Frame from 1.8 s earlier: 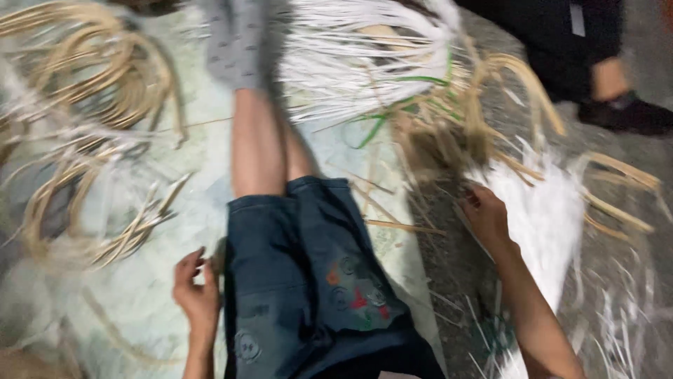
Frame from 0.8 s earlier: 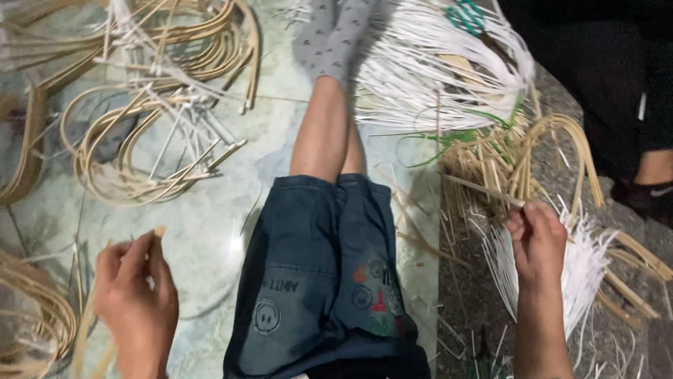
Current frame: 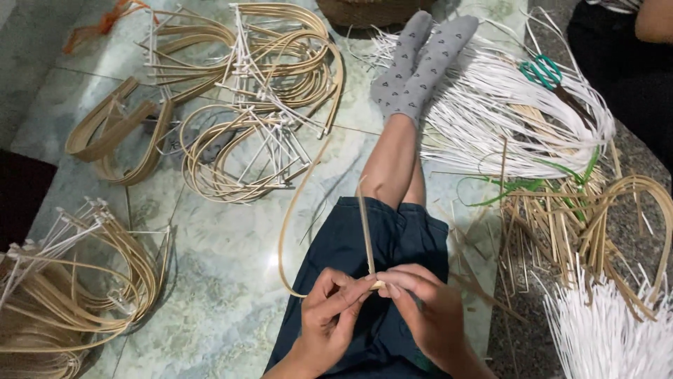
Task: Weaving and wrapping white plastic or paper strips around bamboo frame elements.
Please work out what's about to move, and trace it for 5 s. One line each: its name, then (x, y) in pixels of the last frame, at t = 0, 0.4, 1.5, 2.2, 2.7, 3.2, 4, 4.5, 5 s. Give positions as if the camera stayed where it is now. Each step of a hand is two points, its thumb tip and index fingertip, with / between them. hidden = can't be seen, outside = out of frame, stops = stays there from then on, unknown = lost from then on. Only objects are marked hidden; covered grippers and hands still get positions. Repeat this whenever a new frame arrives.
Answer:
long curved bamboo strip: (282, 237) (288, 248) (148, 327) hidden hidden hidden (336, 224) (299, 283) (257, 247)
white wrapping strip: hidden hidden hidden hidden hidden hidden (390, 265) (362, 248) (381, 277)
left hand: (365, 295)/(371, 276) (357, 300)/(364, 287) (242, 300)/(236, 294) unknown
right hand: (389, 286)/(382, 277) (374, 300)/(375, 285) (317, 244)/(321, 237) outside outside outside (449, 339)/(444, 341) (423, 318)/(419, 316) unknown

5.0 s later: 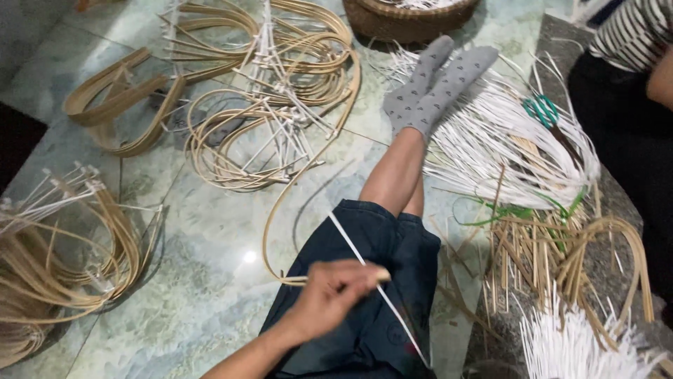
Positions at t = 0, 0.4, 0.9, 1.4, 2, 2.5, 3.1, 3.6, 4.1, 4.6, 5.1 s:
long curved bamboo strip: (266, 232) (297, 254) (315, 266) (321, 263) (320, 266) (317, 260) (323, 245) (328, 243) (332, 228) (323, 225) (339, 224)
short bamboo strip: hidden hidden hidden hidden hidden hidden (471, 263) (485, 255) (483, 265) (479, 260) (493, 269)
white wrapping strip: (376, 278) (396, 308) (393, 304) (400, 304) (390, 307) (402, 304) (416, 310) (421, 302) (428, 332) (420, 329) (424, 333)
left hand: (367, 282)/(379, 275) (394, 337)/(408, 329) (379, 311)/(385, 294) (385, 312)/(393, 298) (384, 317)/(391, 301) (390, 310)/(398, 296) (408, 325)/(412, 318) (410, 325)/(417, 319) (421, 325)/(440, 307) (420, 318)/(432, 298) (429, 326)/(441, 310)

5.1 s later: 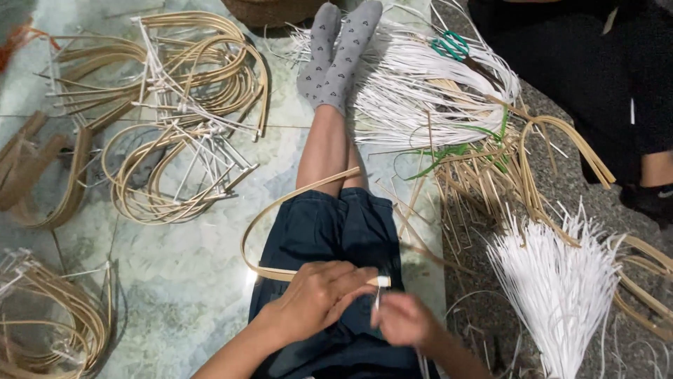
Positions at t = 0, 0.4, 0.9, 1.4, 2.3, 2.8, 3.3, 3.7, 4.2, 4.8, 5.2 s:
long curved bamboo strip: (247, 230) (245, 236) (238, 235) (233, 238) (217, 213) (219, 196) (289, 161) (296, 164) (287, 184) (285, 183) (281, 182)
short bamboo strip: (408, 216) (406, 223) (399, 221) (383, 238) (347, 274) (253, 212) (300, 178) (302, 191) (358, 204) (318, 209) (319, 207)
white wrapping strip: (379, 297) (371, 299) (381, 282) (370, 278) (378, 249) (330, 209) (317, 219) (284, 255) (281, 258) (335, 238) (285, 263)
left hand: (367, 292)/(373, 273) (366, 278)/(376, 255) (370, 306)/(375, 281) (355, 289)/(353, 269) (300, 301)/(301, 280) (202, 249)/(207, 241) (261, 242)/(263, 232) (270, 263)/(269, 249) (289, 271)/(286, 255) (271, 265)/(275, 256) (277, 268)/(278, 255)
right hand: (383, 302)/(378, 311) (380, 313)/(368, 316) (390, 264)/(382, 273) (364, 287)/(363, 292) (427, 237)/(415, 222) (507, 187)/(500, 178) (513, 256)/(511, 232) (308, 264)/(296, 252) (276, 242)/(274, 235) (374, 199)/(370, 194) (285, 265)/(279, 252)

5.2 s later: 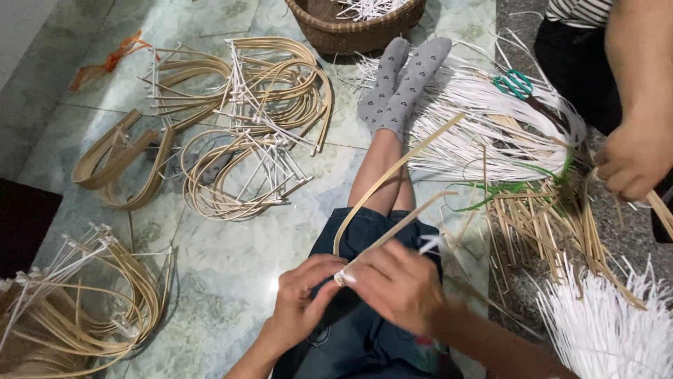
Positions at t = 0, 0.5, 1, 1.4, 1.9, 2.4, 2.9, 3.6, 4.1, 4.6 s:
long curved bamboo strip: (360, 202) (352, 205) (365, 198) (357, 204) (351, 203) (360, 194) (316, 170) (366, 195) (390, 225) (400, 213)
short bamboo strip: (391, 232) (379, 237) (383, 219) (422, 236) (374, 230) (415, 230) (421, 181) (435, 237) (477, 325) (491, 335)
white wrapping strip: (352, 278) (363, 228) (352, 276) (353, 256) (383, 244) (404, 257) (378, 243) (392, 276) (411, 261) (435, 261)
left hand: (342, 281)/(345, 269) (328, 270)/(334, 262) (337, 274)/(340, 267) (349, 278)/(346, 258) (322, 258)/(324, 248) (354, 256)/(358, 246) (354, 227)/(361, 202) (361, 257)/(372, 240) (374, 305)/(387, 295) (396, 314)/(410, 302)
right hand: (353, 279)/(351, 266) (408, 206)/(407, 200) (359, 289)/(358, 283) (354, 245)/(358, 242) (433, 234)/(428, 219) (423, 236)/(414, 220) (395, 266)/(385, 265) (407, 315)/(400, 322) (435, 226)/(427, 236) (465, 208)/(453, 221)

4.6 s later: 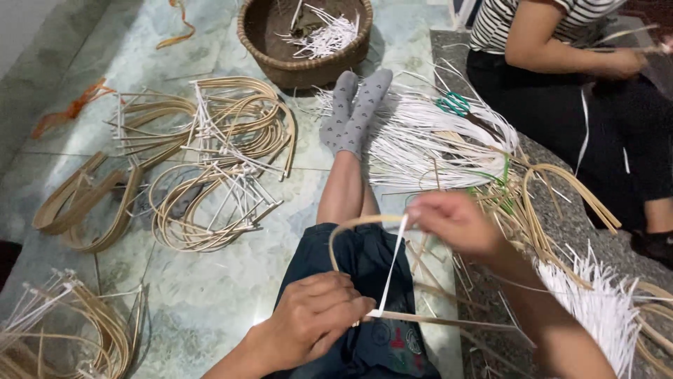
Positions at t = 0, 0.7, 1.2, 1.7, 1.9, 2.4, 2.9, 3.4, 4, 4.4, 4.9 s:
long curved bamboo strip: (352, 223) (342, 215) (340, 204) (319, 207) (322, 213) (249, 158) (325, 182) (368, 219) (355, 211) (362, 227) (360, 227)
short bamboo strip: (442, 321) (410, 264) (400, 293) (377, 266) (382, 303) (271, 177) (407, 222) (439, 298) (406, 271) (447, 316) (438, 312)
white wrapping strip: (392, 265) (373, 294) (361, 300) (348, 315) (363, 296) (395, 256) (369, 262) (383, 263) (371, 277) (399, 266) (397, 271)
left hand: (359, 317)/(369, 303) (335, 285)/(344, 270) (329, 308)/(339, 291) (327, 293)/(330, 279) (331, 309)/(335, 302) (244, 227)/(244, 215) (343, 264)/(355, 247) (362, 307)/(364, 298) (357, 290)/(364, 274) (378, 313)/(381, 301) (373, 316)/(381, 300)
right hand: (415, 215)/(407, 229) (394, 318)/(392, 330) (406, 263)/(384, 289) (368, 352)/(375, 367) (387, 301)/(387, 306) (621, 306)/(617, 313) (374, 286)/(365, 270) (399, 228)/(392, 237) (405, 295)/(397, 300) (418, 221)/(409, 237) (413, 238)/(409, 252)

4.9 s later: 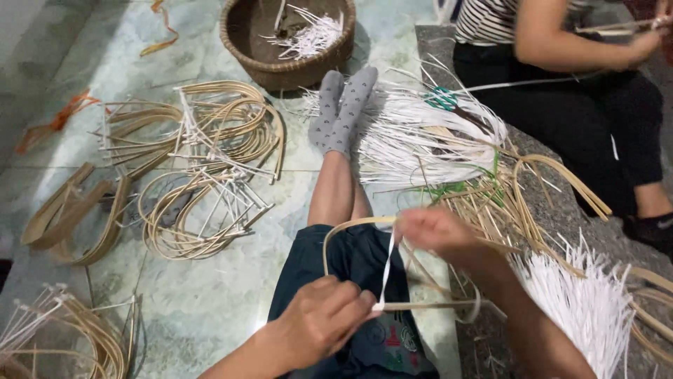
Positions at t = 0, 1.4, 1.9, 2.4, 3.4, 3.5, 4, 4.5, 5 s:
long curved bamboo strip: (347, 224) (305, 219) (252, 247) (256, 243) (285, 237) (282, 241) (289, 237) (297, 237) (264, 244)
short bamboo strip: (429, 305) (352, 228) (341, 281) (341, 278) (348, 264) (363, 285) (267, 223) (323, 249) (345, 291)
white wrapping strip: (387, 266) (325, 261) (305, 256) (334, 258) (336, 296) (331, 262) (318, 274) (357, 253) (312, 264)
left hand: (364, 314)/(371, 297) (298, 266)/(304, 245) (299, 298)/(288, 293) (291, 302)/(293, 288) (305, 295)/(306, 265) (316, 304)/(315, 286) (231, 263)/(231, 248) (269, 294)/(274, 268) (300, 306)/(296, 293)
right hand: (403, 231)/(400, 246) (337, 274)/(330, 247) (323, 227)/(318, 229) (373, 229)/(372, 242) (356, 315)/(354, 328) (354, 218)/(350, 240) (459, 283)/(447, 298) (297, 296)/(292, 268) (327, 228)/(321, 228)

